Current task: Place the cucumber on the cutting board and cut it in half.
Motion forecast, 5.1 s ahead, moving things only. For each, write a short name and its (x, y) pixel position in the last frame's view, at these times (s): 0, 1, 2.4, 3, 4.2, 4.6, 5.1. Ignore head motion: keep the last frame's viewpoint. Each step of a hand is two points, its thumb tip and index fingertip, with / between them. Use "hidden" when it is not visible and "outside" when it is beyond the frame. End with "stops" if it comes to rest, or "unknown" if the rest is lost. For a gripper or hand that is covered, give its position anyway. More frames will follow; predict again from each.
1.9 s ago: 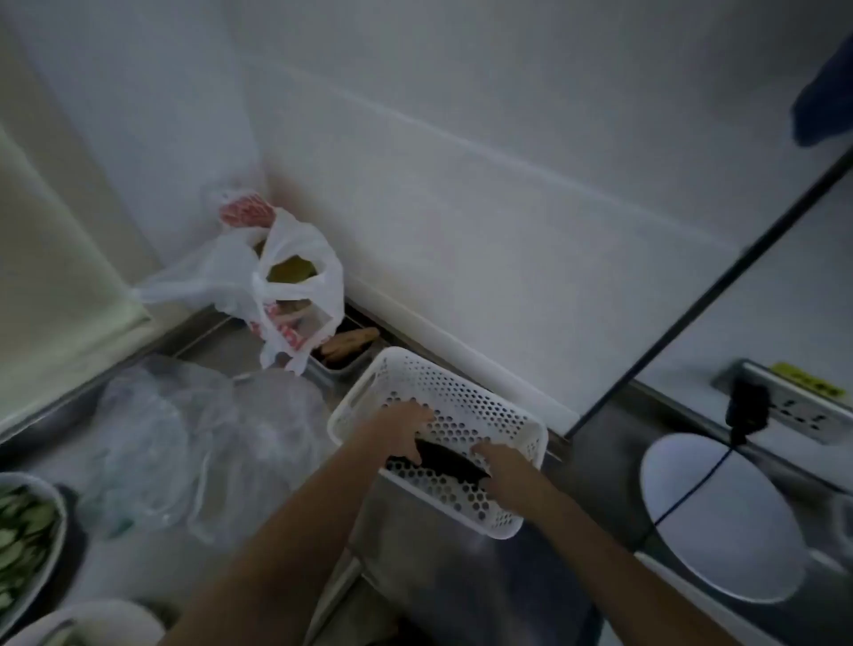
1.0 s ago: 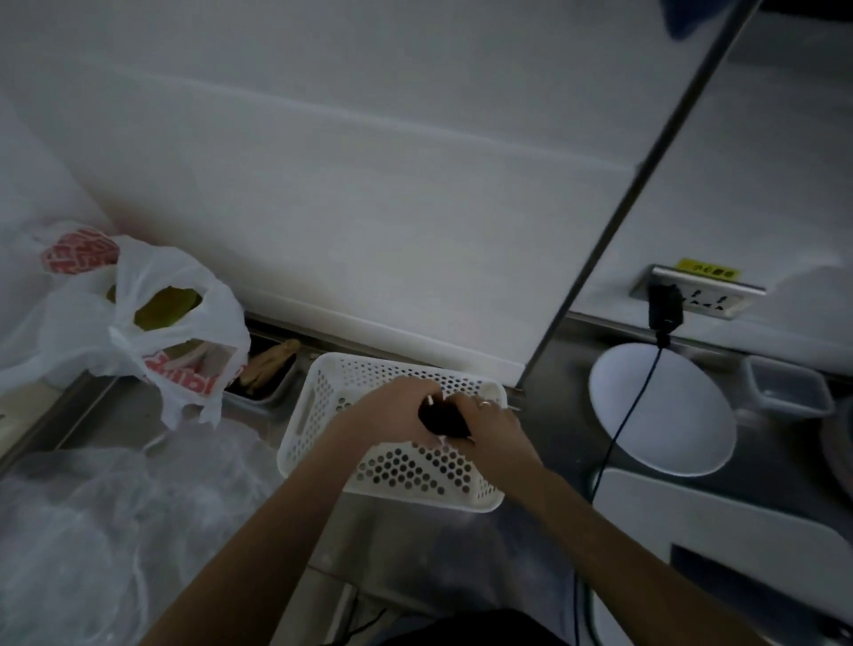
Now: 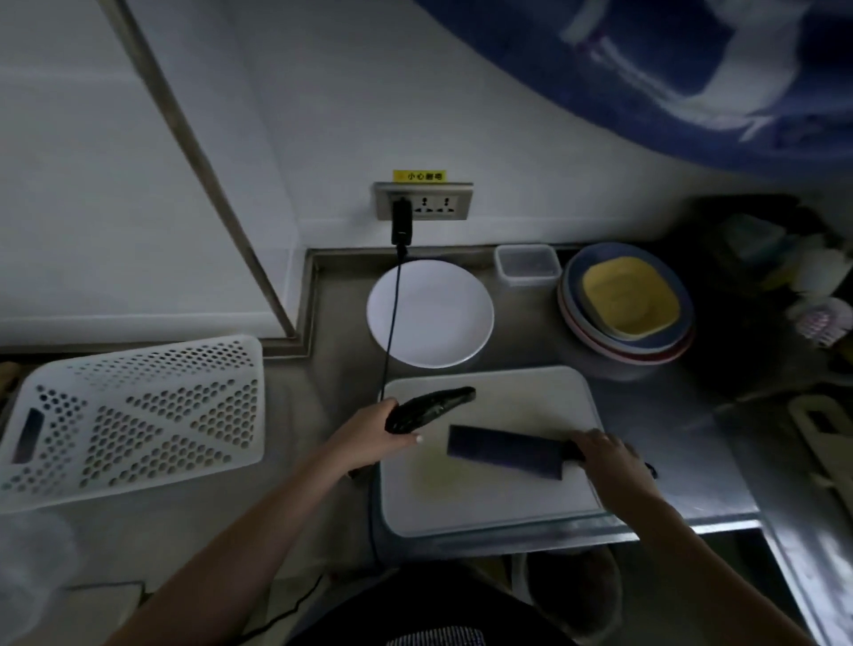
dark green cucumber: (429, 408) (500, 421) (491, 445) (489, 446) (479, 441) (477, 442) (458, 438)
cleaver with black handle: (533, 453) (548, 422) (561, 430) (531, 431) (512, 431) (512, 446) (488, 436)
left hand: (423, 435)/(401, 424) (477, 434)/(468, 405) (495, 427)/(465, 421) (406, 424)/(383, 410) (471, 434)/(457, 433) (466, 433)/(454, 432) (448, 428)/(449, 416)
right hand: (584, 456)/(570, 432) (555, 466)/(557, 457) (561, 468)/(563, 474) (531, 470)/(538, 482) (512, 463)/(516, 470) (510, 487)/(516, 502) (485, 480)/(487, 492)

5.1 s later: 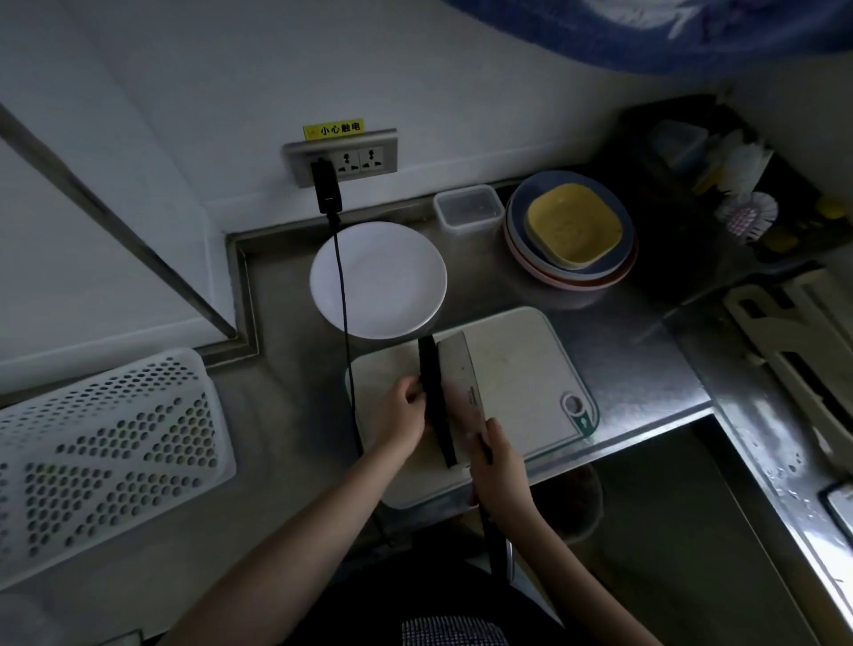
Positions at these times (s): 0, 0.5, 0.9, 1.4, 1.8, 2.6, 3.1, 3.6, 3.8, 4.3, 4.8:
dark green cucumber: (436, 401) (440, 402) (437, 406) (452, 395) (459, 410) (467, 411) (467, 410) (465, 407) (465, 408) (464, 403) (464, 400)
cleaver with black handle: (465, 394) (465, 392) (503, 404) (533, 390) (496, 387) (495, 387) (486, 384) (483, 382) (482, 383) (476, 382) (475, 380)
left hand: (423, 393)/(422, 381) (434, 393)/(423, 376) (413, 404)/(448, 374) (468, 388)/(445, 400) (453, 384)/(446, 414) (461, 400)/(464, 406) (461, 401)/(462, 409) (462, 401)/(462, 410) (463, 400)/(465, 409) (462, 399)/(465, 402) (462, 399)/(465, 398)
right hand: (470, 436)/(475, 447) (474, 432)/(479, 443) (503, 441)/(508, 454) (530, 428)/(530, 442) (498, 422)/(503, 434) (498, 422)/(504, 433) (491, 419)/(497, 429) (488, 419)/(490, 427) (488, 420)/(491, 428) (486, 421)/(486, 424) (489, 426)/(484, 421)

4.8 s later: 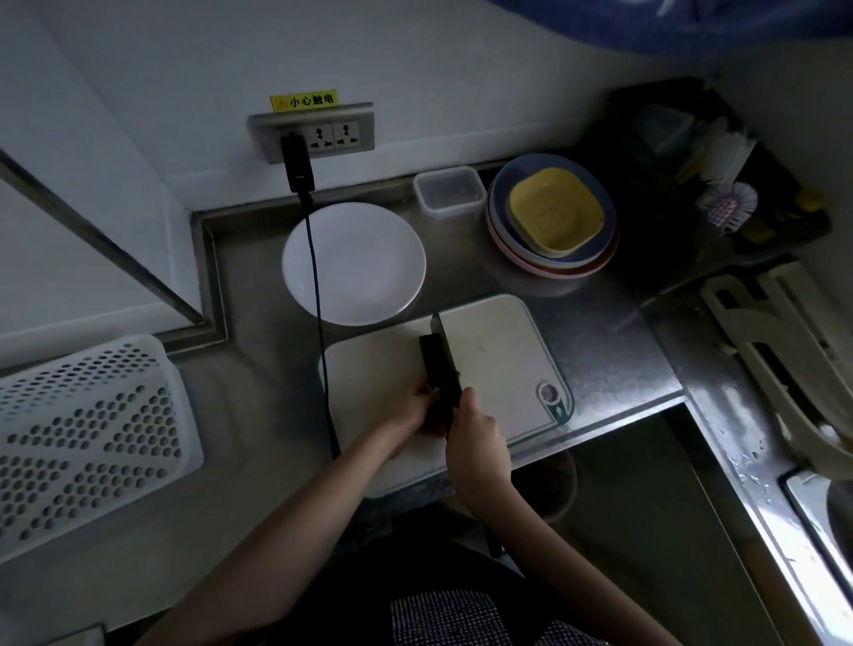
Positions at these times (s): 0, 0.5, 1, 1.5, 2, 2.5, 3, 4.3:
dark green cucumber: (440, 389) (440, 389) (443, 391) (442, 370) (433, 360) (462, 371) (462, 375) (460, 368)
cleaver with black handle: (450, 370) (445, 376) (449, 379) (456, 353) (446, 355) (479, 360) (476, 372) (470, 371)
left hand: (439, 389)/(442, 387) (437, 394)/(435, 394) (440, 395)/(439, 390) (437, 357)/(442, 382) (426, 351)/(424, 373) (451, 355)/(438, 366) (448, 357)/(439, 364) (444, 350)/(432, 352)
right hand: (464, 416)/(459, 411) (463, 418)/(464, 412) (473, 429)/(468, 416) (461, 388)/(464, 395) (452, 383)/(449, 392) (479, 398)/(478, 400) (487, 428)/(481, 421) (488, 433)/(487, 420)

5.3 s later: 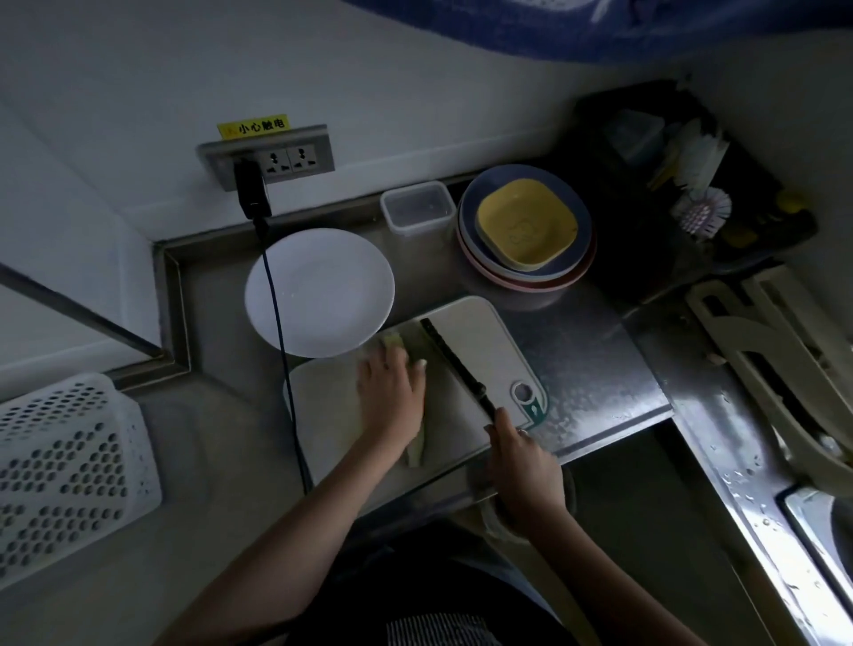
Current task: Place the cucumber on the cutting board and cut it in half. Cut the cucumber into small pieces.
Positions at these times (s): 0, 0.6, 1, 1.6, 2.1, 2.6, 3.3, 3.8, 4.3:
dark green cucumber: (411, 406) (410, 407) (410, 407) (410, 407) (411, 407) (400, 419) (411, 418) (426, 433) (426, 433)
cleaver with black handle: (465, 381) (472, 390) (476, 423) (528, 393) (514, 385) (513, 387) (492, 362) (523, 366) (544, 367)
cucumber half: (456, 366) (463, 376) (462, 382) stops
small cucumber end piece: (480, 388) (466, 380) (455, 381) (476, 325) stops
left hand: (420, 357)/(404, 363) (475, 384)/(466, 370) (463, 376)/(449, 365) (472, 329)/(474, 316) (369, 374)/(407, 351) (367, 392)/(389, 379) (407, 444)/(385, 408) (411, 437)/(420, 387) (450, 375)/(459, 369)
right hand: (486, 427)/(493, 419) (501, 434)/(505, 411) (507, 455)/(520, 440) (551, 437)/(560, 440) (527, 429)/(534, 428) (528, 425)/(535, 431) (495, 397)/(510, 390) (523, 391)/(534, 401) (539, 405)/(552, 410)

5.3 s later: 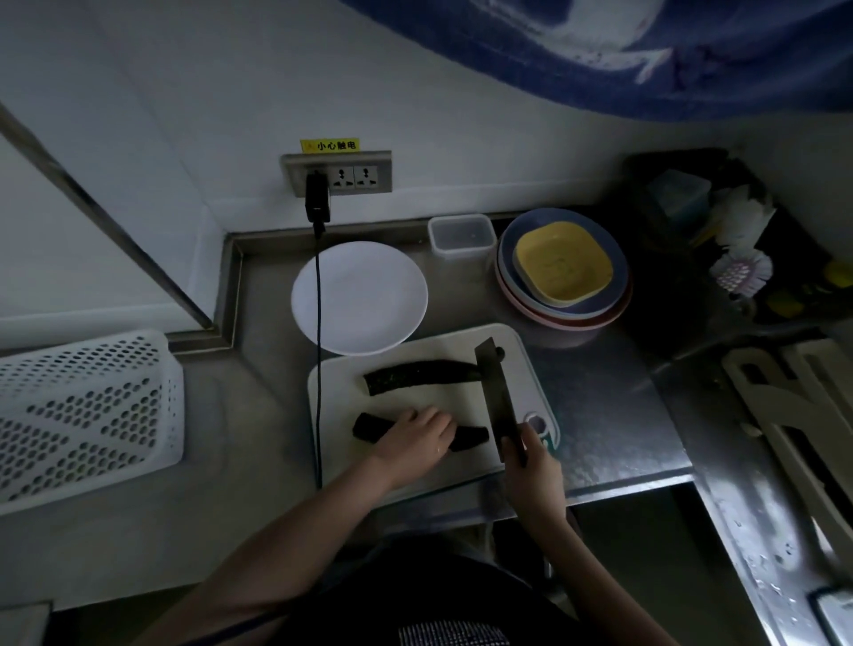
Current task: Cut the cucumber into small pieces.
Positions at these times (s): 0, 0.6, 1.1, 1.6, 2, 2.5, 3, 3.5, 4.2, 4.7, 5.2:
dark green cucumber: (421, 434) (429, 436) (429, 436) (418, 433) (400, 436) (399, 438) stops
cleaver with black handle: (498, 400) (554, 408) (545, 403) (494, 394) (480, 401) (458, 397) (448, 405) stops
cucumber half: (422, 373) (433, 370) (485, 363) stops
left hand: (435, 445)/(437, 436) (399, 406)/(415, 379) (474, 361)/(498, 339) (431, 448)/(444, 427) (407, 460)/(427, 417) (433, 461)/(460, 422) (443, 446)/(453, 433) (443, 448)/(455, 432) (438, 447)/(446, 436) stops
right hand: (507, 441)/(504, 444) (551, 452)/(552, 463) (544, 446)/(543, 456) (501, 434)/(500, 442) (491, 441)/(497, 452) (480, 437)/(484, 430) (489, 455)/(478, 424) (490, 459)/(477, 422) (484, 470)/(480, 438) (494, 467)/(481, 437) (492, 467)/(482, 435)

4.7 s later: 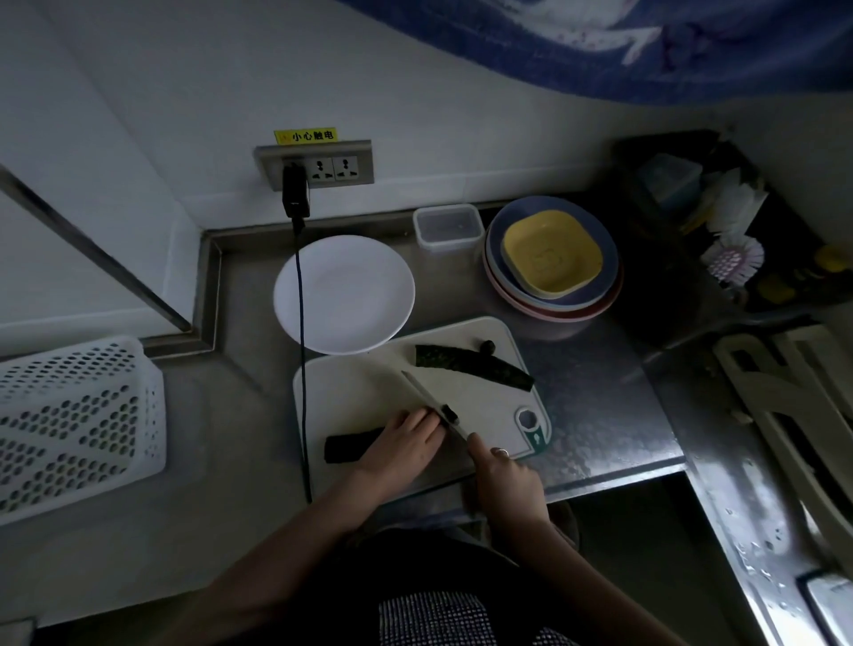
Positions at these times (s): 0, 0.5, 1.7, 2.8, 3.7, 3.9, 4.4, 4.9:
cleaver with black handle: (439, 409) (439, 407) (440, 410) (458, 404) (442, 412) (441, 411) (445, 412) (439, 415)
left hand: (429, 445)/(437, 431) (430, 451)/(435, 434) (428, 442)/(438, 431) (423, 441)/(438, 425) (421, 449)/(439, 428) (422, 448)/(437, 433) (417, 445)/(430, 432) (408, 460)/(433, 427)
right hand: (485, 464)/(472, 434) (483, 465)/(472, 432) (481, 468)/(472, 432) (482, 452)/(482, 433) (484, 469)/(471, 438) (486, 466)/(473, 437) (468, 460)/(475, 449) (468, 464)/(469, 450)

